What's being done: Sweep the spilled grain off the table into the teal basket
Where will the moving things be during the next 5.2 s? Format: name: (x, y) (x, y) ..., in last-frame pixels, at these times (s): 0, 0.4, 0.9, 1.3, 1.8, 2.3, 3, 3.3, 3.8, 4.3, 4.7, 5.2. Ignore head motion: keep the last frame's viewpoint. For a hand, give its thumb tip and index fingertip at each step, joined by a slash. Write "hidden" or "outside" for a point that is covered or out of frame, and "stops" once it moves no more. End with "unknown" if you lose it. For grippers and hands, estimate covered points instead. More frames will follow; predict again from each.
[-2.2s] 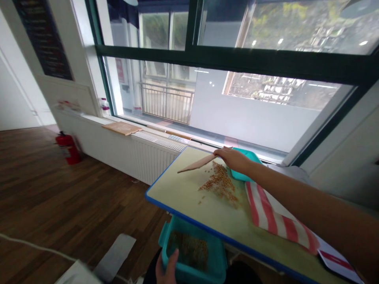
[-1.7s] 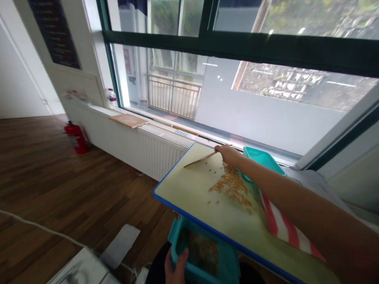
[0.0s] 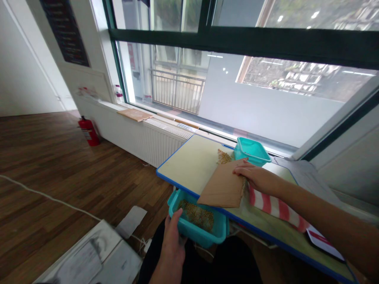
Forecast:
brown cardboard piece: (224, 187) (224, 191) (235, 160) (224, 160) (186, 155) (200, 174) (203, 193) (203, 192) (205, 175) (190, 173) (203, 184) (234, 175)
teal plastic basket: (198, 219) (198, 220) (198, 220) (206, 226) (194, 223) (190, 216) (193, 222) (193, 222) (192, 223) (184, 219) (184, 218) (207, 221)
spilled grain: (224, 158) (224, 180) (224, 180) (224, 180) (224, 180) (224, 182) (228, 190) (225, 190) stops
left hand: (180, 208)/(177, 208) (181, 208)/(178, 209) (182, 211)/(177, 210) (190, 215)/(185, 213) (177, 218)/(172, 213) (172, 211)/(168, 210) (178, 215)/(169, 215) (178, 216)/(171, 215) (178, 214)/(169, 215) (168, 214)/(161, 215) (170, 217)/(162, 215) (191, 212)/(186, 209)
right hand: (243, 176)/(233, 175) (243, 176)/(233, 176) (259, 167)/(249, 157) (248, 167)/(240, 157) (205, 152)/(196, 151) (220, 166)/(210, 166) (224, 171)/(220, 172) (227, 169)/(222, 169) (230, 164)/(227, 160) (205, 165)/(200, 165) (224, 173)/(216, 172) (259, 175)/(254, 172)

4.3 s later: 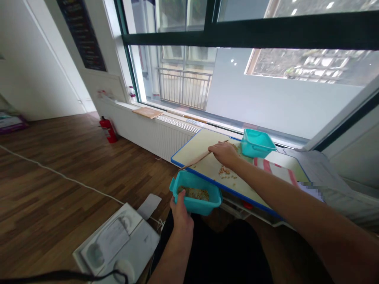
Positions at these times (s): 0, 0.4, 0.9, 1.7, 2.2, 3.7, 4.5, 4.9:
brown cardboard piece: (200, 159) (211, 167) (238, 158) (212, 152) (214, 158) (232, 156) (236, 160) (230, 162)
teal plastic basket: (196, 195) (196, 194) (215, 198) (207, 194) (213, 198) (211, 201) stops
left hand: (183, 190)/(177, 192) (185, 192)/(178, 192) (201, 190)/(197, 190) (194, 189)/(191, 189) (199, 189)/(195, 190) (199, 193)/(192, 193) stops
right hand: (213, 151)/(208, 152) (229, 157)/(222, 156) (259, 156)/(255, 155) (220, 151)/(220, 149) (222, 159)/(224, 158) (248, 163)/(252, 163) (240, 158)/(244, 158) (235, 161)/(239, 162)

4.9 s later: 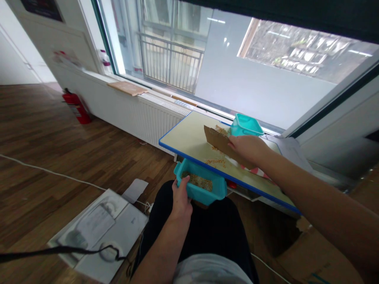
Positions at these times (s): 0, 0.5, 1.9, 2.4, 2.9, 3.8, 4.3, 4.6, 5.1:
brown cardboard piece: (224, 145) (226, 146) (222, 157) (218, 162) (219, 161) (182, 141) (194, 151) (201, 153) (201, 152)
spilled grain: (216, 155) (215, 155) (212, 158) (210, 161) (206, 159) (208, 155) (208, 155) (208, 158) (212, 160)
right hand: (229, 144)/(232, 145) (230, 146)/(234, 146) (223, 146)/(220, 146) (204, 149)/(208, 144) (209, 143)/(212, 143) (194, 133)/(185, 136) (209, 137)/(199, 141) (217, 139)/(206, 144) (217, 143)/(210, 143)

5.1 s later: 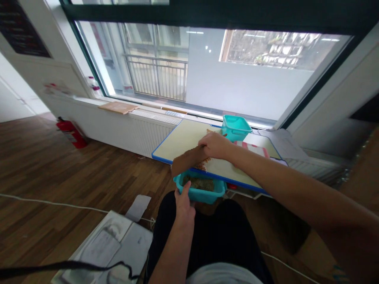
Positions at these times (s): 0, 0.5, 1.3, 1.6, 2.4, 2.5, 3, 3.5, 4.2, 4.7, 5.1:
brown cardboard piece: (191, 159) (190, 159) (193, 159) (194, 159) (222, 150) (220, 152) (215, 160) (215, 163) (212, 167) (217, 163) (222, 170)
teal plastic basket: (201, 187) (201, 186) (206, 187) (206, 187) (212, 188) (212, 188) (210, 190) stops
spilled grain: (203, 165) (206, 165) (212, 170) (213, 169) (216, 169) (216, 169) (215, 142) stops
left hand: (189, 181)/(182, 181) (190, 181)/(183, 182) (197, 184)/(187, 185) (198, 183)/(187, 185) (204, 184)/(194, 185) (204, 183)/(193, 184) (201, 185)/(191, 186) (202, 184)/(191, 186) stops
right hand: (205, 148)/(199, 149) (204, 148)/(201, 149) (207, 152)/(205, 153) (210, 150)/(207, 151) (231, 151)/(232, 152) (230, 152)/(231, 152) (226, 163)/(225, 163) (230, 165)/(230, 167) (228, 168)/(222, 168) (236, 166)/(228, 162) (241, 173)/(231, 169)

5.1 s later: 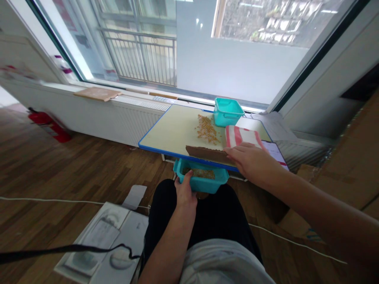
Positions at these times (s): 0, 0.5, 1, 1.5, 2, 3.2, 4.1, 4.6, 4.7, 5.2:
brown cardboard piece: (212, 155) (219, 150) (223, 157) (227, 162) (225, 160) (225, 85) (228, 89) (236, 104) (238, 107) (245, 120)
left hand: (190, 170)/(181, 171) (191, 170)/(182, 172) (191, 170)/(182, 171) (191, 170)/(182, 172) (191, 170)/(183, 171) (187, 173)/(182, 174) (188, 171)/(184, 170) (188, 173)/(189, 173) (188, 174)/(188, 173) (186, 177)/(185, 175)
right hand: (231, 157)/(221, 154) (239, 155)/(232, 152) (248, 163)/(236, 157) (254, 169)/(240, 162) (252, 165)/(239, 159) (261, 99)/(256, 89) (248, 80)/(235, 76) unknown

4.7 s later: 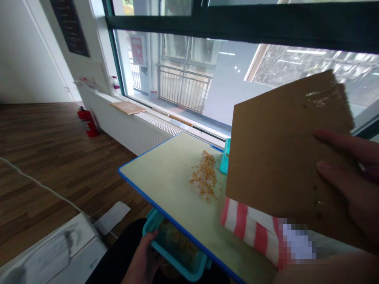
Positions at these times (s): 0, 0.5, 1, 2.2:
brown cardboard piece: (240, 173) (250, 197) (228, 202) (211, 197)
teal plastic basket: (177, 245) (173, 246) (172, 252) (171, 253)
spilled grain: (205, 175) (205, 175) (205, 175) (197, 174)
left hand: (158, 232)/(160, 230) (151, 239)/(154, 232) (150, 243)/(154, 237) (151, 245)/(154, 239)

